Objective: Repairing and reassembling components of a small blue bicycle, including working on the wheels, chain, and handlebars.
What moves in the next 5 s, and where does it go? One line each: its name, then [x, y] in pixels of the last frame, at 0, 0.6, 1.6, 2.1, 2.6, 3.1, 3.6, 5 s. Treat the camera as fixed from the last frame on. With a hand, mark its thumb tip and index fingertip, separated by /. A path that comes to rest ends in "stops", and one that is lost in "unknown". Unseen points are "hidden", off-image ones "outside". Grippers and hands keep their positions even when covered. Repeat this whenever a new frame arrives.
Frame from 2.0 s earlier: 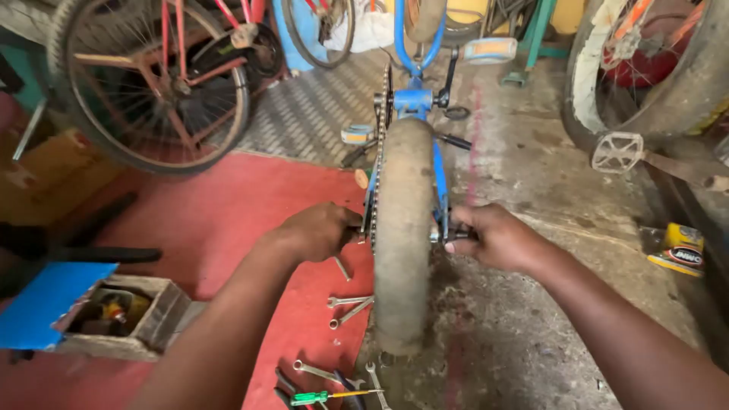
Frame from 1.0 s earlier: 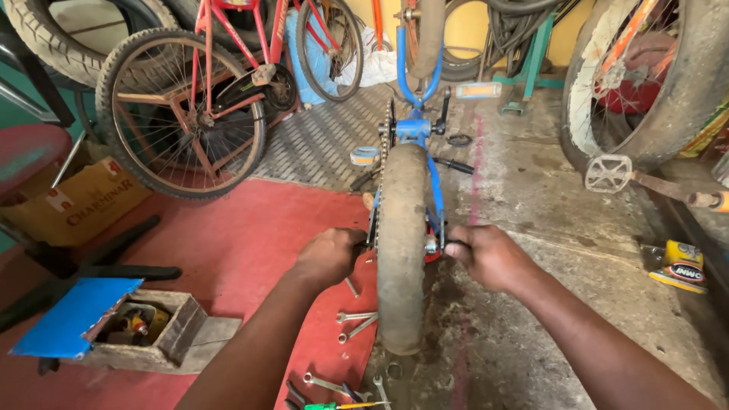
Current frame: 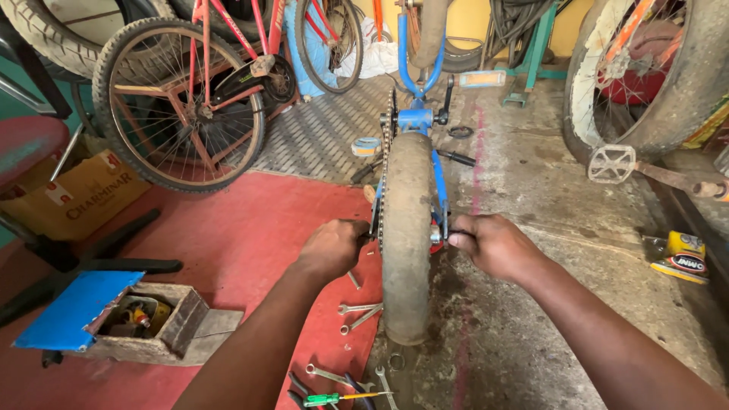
small blue bicycle: [410, 180] [407, 180] [405, 180] [410, 173] [407, 169] [411, 176] [400, 177] [395, 168]
silver open-end wrench: [360, 307] [360, 307] [360, 307] [360, 307] [407, 300] [455, 292] [500, 207] [462, 173]
left hand: [364, 239]/[367, 236] [361, 236]/[362, 235] [352, 235]/[354, 231] [358, 236]/[359, 230] [363, 240]/[356, 226] [353, 242]/[357, 233] [352, 236]/[354, 234] [341, 227]/[350, 215]
right hand: [450, 240]/[457, 239] [443, 238]/[443, 223] [438, 238]/[438, 228] [410, 332]/[407, 324] [383, 361]/[383, 350] [440, 340]/[448, 340] [494, 198]/[484, 210] [467, 160]/[463, 167]

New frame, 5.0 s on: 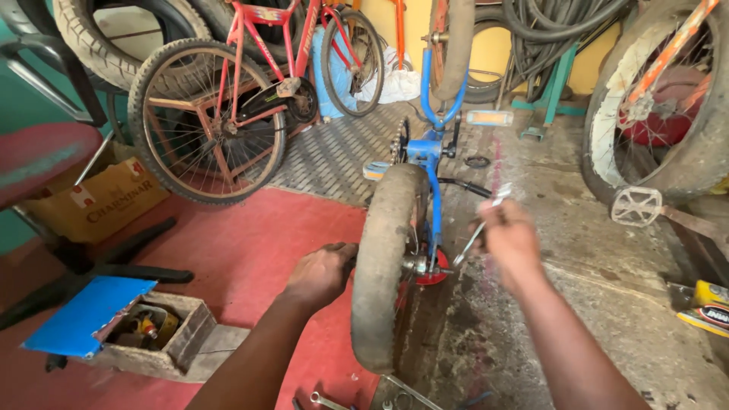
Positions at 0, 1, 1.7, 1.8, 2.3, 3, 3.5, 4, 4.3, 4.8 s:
small blue bicycle: [410, 207] [396, 220] [394, 223] [396, 224] [396, 222] [402, 220] [406, 223] [406, 223] [406, 223] [411, 218]
silver open-end wrench: [481, 228] [354, 276] [355, 290] [355, 289] [361, 292] [359, 302] [332, 297] [459, 193] [486, 262] [462, 294]
left hand: [350, 262]/[360, 250] [335, 282]/[355, 248] [357, 271]/[372, 277] [360, 270]/[373, 281] [365, 273]/[375, 285] [353, 303]/[367, 269] [330, 301]/[346, 287] [443, 213]/[449, 160] [346, 238]/[350, 206] [357, 292]/[364, 252]
right hand: [483, 206]/[479, 212] [372, 284]/[405, 233] [371, 287]/[421, 228] [374, 287]/[427, 227] [370, 287]/[419, 232] [382, 282]/[410, 242] [452, 231]/[443, 230] [474, 175]/[461, 162] [480, 257]/[467, 250] [460, 293]/[452, 277]

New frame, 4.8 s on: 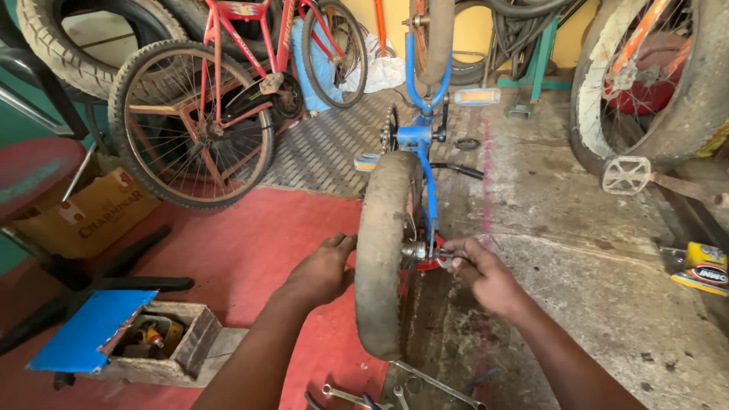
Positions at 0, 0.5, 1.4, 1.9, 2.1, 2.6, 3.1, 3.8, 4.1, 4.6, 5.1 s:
silver open-end wrench: [458, 265] [456, 264] [448, 271] [459, 272] [455, 275] [451, 271] [449, 271] [448, 268] [446, 266] [446, 264] [508, 227]
left hand: [356, 275]/[359, 235] [355, 259]/[357, 250] [347, 257]/[365, 225] [349, 254]/[355, 230] [350, 259]/[351, 225] [355, 258]/[357, 249] [353, 259]/[355, 249] [351, 257]/[354, 245] [355, 257]/[355, 245] [356, 254]/[354, 250] [341, 235]/[339, 223]
right hand: [455, 263]/[446, 250] [456, 258]/[445, 246] [426, 270]/[444, 255] [452, 279]/[442, 276] [447, 280]/[448, 274] [439, 277]/[438, 274] [438, 277]/[436, 277] [440, 270]/[439, 283] [443, 270]/[441, 266] [438, 268]/[437, 265] [499, 220]/[500, 224]

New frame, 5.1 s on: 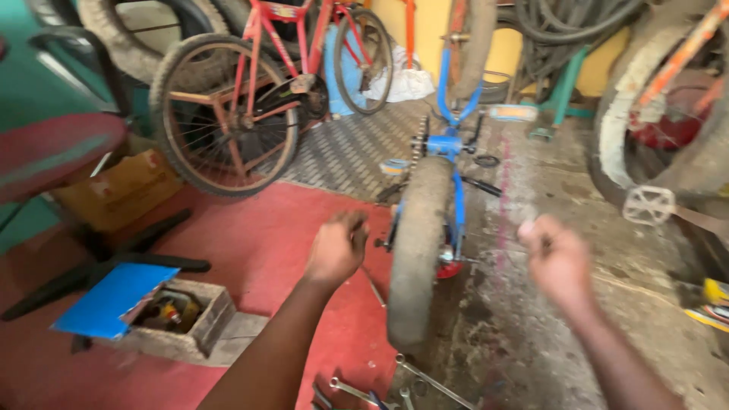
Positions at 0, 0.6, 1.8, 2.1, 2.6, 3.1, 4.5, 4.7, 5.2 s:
small blue bicycle: [431, 203] [431, 203] [416, 199] [415, 200] [417, 197] [427, 203] stops
silver open-end wrench: [533, 236] [326, 201] [348, 264] [347, 262] [364, 265] [369, 275] [361, 269] [355, 278] [358, 276]
blue-handled pliers: [379, 401] [379, 401] [379, 401] [379, 401] [379, 401] [379, 401] [379, 401] outside [472, 356]
left hand: [368, 227]/[367, 215] [322, 211]/[328, 196] [360, 254]/[367, 259] [363, 252]/[367, 259] [366, 268]/[374, 239] [369, 283]/[372, 245] [367, 274]/[366, 238] stops
right hand: [526, 228]/[525, 233] [420, 183]/[438, 180] [375, 272]/[394, 248] [375, 276]/[394, 249] [385, 271]/[403, 245] [499, 244]/[487, 251] outside outside [464, 334]/[461, 336]

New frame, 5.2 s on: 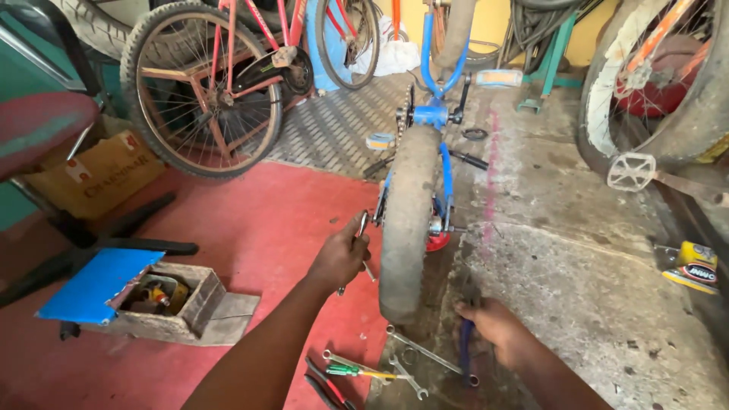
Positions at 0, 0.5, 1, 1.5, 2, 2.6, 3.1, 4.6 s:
blue-handled pliers: [468, 319] [460, 297] [461, 282] [465, 276] [461, 275] [456, 268] [462, 261] [462, 255]
left hand: [366, 237]/[364, 212] [367, 230]/[367, 209] [368, 232]/[366, 210] [370, 244]/[374, 229] [365, 249]/[364, 209] [364, 249]/[362, 215] [370, 263]/[373, 260] [373, 205]/[376, 202]
right hand: [460, 298]/[458, 300] [447, 315]/[449, 302] [444, 307]/[450, 294] [443, 298]/[456, 290] [442, 302]/[455, 287] [443, 288]/[458, 286] [443, 296]/[447, 292] [441, 294]/[446, 281]

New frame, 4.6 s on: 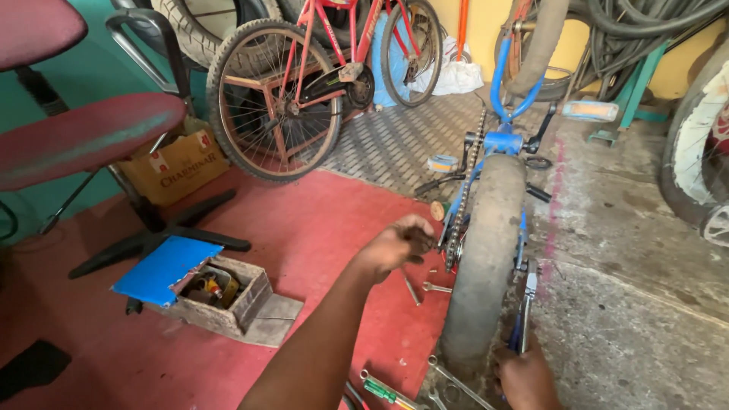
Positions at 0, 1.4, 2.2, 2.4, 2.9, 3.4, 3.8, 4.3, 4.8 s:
small blue bicycle: [492, 205] [492, 205] [492, 205] [510, 208] [542, 213] [546, 216] stops
blue-handled pliers: [526, 307] [531, 313] [528, 315] [549, 316] [617, 383] stops
left hand: [428, 239]/[431, 236] [435, 245]/[437, 245] [436, 241]/[435, 251] [453, 244]/[448, 260] [498, 254]/[495, 264] [502, 252]/[499, 260] [502, 253]/[497, 270] [502, 253]/[498, 269] [498, 264]/[500, 258]
right hand: [494, 345]/[500, 331] [500, 349]/[511, 324] [499, 353]/[510, 325] [524, 355]/[531, 336] [597, 360]/[589, 356] [598, 364]/[589, 358] [598, 366]/[590, 359] [600, 368]/[591, 357] [598, 365]/[589, 352]

